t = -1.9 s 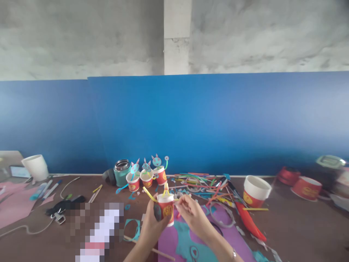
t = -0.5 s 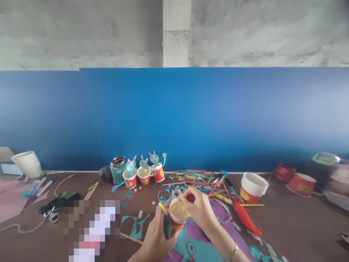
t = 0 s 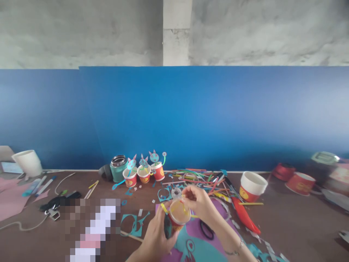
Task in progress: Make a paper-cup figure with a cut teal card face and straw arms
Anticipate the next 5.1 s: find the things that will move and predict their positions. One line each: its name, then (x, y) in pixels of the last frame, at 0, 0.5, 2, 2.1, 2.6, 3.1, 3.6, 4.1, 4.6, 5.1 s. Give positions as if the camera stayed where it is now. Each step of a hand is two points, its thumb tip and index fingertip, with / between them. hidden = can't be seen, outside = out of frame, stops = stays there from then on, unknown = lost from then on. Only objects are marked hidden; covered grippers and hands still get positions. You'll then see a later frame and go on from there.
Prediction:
red paper cup with yellow straw arms: (178, 216) (179, 216) (175, 210) (174, 209) (171, 205) (175, 207) stops
small black-handled tool: (168, 227) (168, 227) (166, 225) (165, 225) (162, 221) (166, 225) stops
left hand: (173, 228)/(171, 202) (173, 228)/(171, 205) (166, 218)/(168, 201) (166, 217)/(166, 201) (163, 213)/(163, 199) (163, 216)/(166, 201) (164, 216)/(167, 202) stops
right hand: (183, 200)/(183, 198) (182, 198)/(181, 202) (178, 197)/(174, 200) (177, 197)/(173, 199) (177, 196)/(177, 205) (179, 197)/(182, 209) (179, 196)/(181, 209) (180, 198)/(181, 209) stops

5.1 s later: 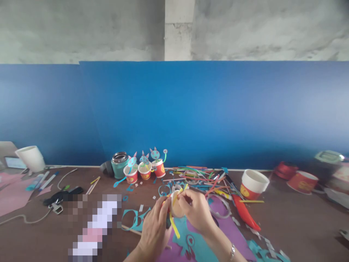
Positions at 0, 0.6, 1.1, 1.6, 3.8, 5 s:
red paper cup with yellow straw arms: (177, 205) (177, 205) (178, 205) (170, 202) hidden (178, 212)
round teal card face: hidden hidden hidden hidden (174, 200) (186, 190)
small black-handled tool: (168, 221) (169, 221) (169, 222) (161, 215) hidden hidden
left hand: (164, 213)/(170, 199) (164, 214)/(170, 199) (163, 214)/(171, 200) (166, 211)/(163, 193) unknown
right hand: (180, 196)/(179, 204) (180, 195)/(180, 205) (180, 196)/(182, 206) (190, 190)/(188, 200) (180, 195)/(181, 195) (189, 183)/(185, 182)

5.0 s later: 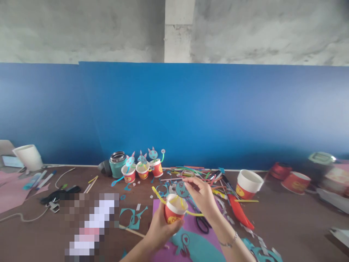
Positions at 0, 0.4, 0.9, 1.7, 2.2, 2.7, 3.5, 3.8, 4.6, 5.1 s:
red paper cup with yellow straw arms: (174, 210) (173, 209) (176, 212) (177, 214) (175, 212) (175, 213) (168, 207) (173, 214) (176, 209) (177, 210)
round teal card face: (183, 189) (181, 187) (182, 190) (183, 191) (181, 189) (179, 189) (168, 181) (176, 189) (180, 183) (179, 185)
left hand: (181, 219)/(176, 202) (182, 217)/(174, 198) (184, 222)/(177, 200) (185, 226)/(179, 201) (183, 221)/(176, 200) (185, 224)/(179, 201) (177, 211)/(171, 191) (182, 226)/(178, 198) (167, 203)/(168, 195) (166, 207)/(170, 202)
right hand: (186, 183)/(182, 182) (179, 190)/(178, 180) (178, 192)/(178, 197) (178, 192)/(178, 194) (177, 195)/(174, 193) (177, 195)/(176, 193) unknown

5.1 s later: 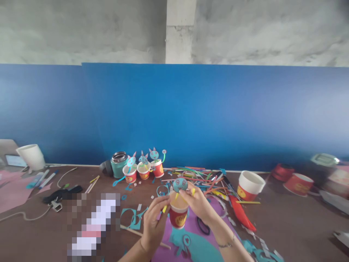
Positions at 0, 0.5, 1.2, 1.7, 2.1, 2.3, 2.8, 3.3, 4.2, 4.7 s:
red paper cup with yellow straw arms: (178, 210) (178, 215) (173, 209) (166, 200) (167, 204) (166, 202) (166, 196) stops
round teal card face: (181, 186) (177, 189) (168, 183) (161, 177) (163, 180) stops
thin white tape roll: hidden hidden hidden (216, 206) (216, 206) (216, 206) (216, 206) (216, 206) (189, 199) (188, 200)
small teal card cutout: hidden hidden hidden hidden hidden hidden (184, 205) (175, 210) (177, 204) hidden
large cut teal card sheet: (194, 245) (194, 245) (194, 245) (194, 245) (196, 254) (196, 253) (194, 246) stops
left hand: (167, 207)/(171, 203) (167, 204)/(170, 197) (175, 209)/(172, 194) (167, 198)/(162, 187) (165, 197)/(161, 192) (163, 197)/(161, 199) (153, 190)/(138, 182) (177, 202)/(176, 197) (179, 209)/(179, 195) (179, 211)/(184, 201)
right hand: (179, 189)/(174, 189) (177, 194)/(173, 196) (181, 188)/(177, 184) (188, 212)/(187, 218) (194, 238)/(186, 241) (194, 237)/(186, 241) (187, 203)/(186, 205) (182, 210)/(178, 209) (192, 210)/(193, 210) (193, 213)/(188, 214)

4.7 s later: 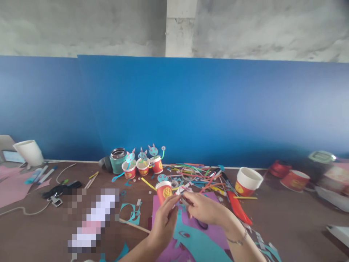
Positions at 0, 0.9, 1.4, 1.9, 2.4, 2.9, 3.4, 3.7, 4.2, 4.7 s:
thin white tape roll: (187, 195) (183, 193) hidden hidden hidden hidden (213, 209) stops
small teal card cutout: hidden hidden hidden hidden (170, 195) (173, 189) (176, 184) (179, 185) stops
left hand: (178, 206)/(182, 196) (173, 197)/(173, 203) (176, 189)/(178, 195) (173, 180)/(174, 187) (173, 179)/(179, 186) (161, 177)/(165, 168) (169, 180)/(174, 180) (175, 185)/(176, 191) stops
right hand: (191, 207)/(186, 209) (181, 201)/(188, 208) (184, 192)/(193, 200) (194, 190)/(195, 198) (183, 181)/(182, 187) (181, 185)/(183, 188) (179, 189)/(184, 182) (184, 183)/(186, 182) (186, 190)/(185, 193) (186, 185)/(184, 175)

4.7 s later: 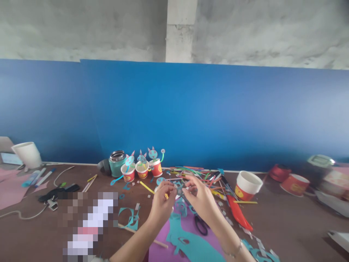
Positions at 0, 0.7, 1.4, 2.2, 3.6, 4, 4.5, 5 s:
yellow glue stick: (219, 194) (219, 194) (219, 194) (219, 194) (215, 193) (193, 192) (187, 192) (187, 190)
right hand: (185, 189)/(184, 178) (180, 188)/(184, 199) (184, 185)/(183, 188) (183, 192)/(180, 198) (221, 195)/(216, 194) (197, 195)/(191, 194) (188, 194)/(183, 192) (188, 191)/(184, 190)

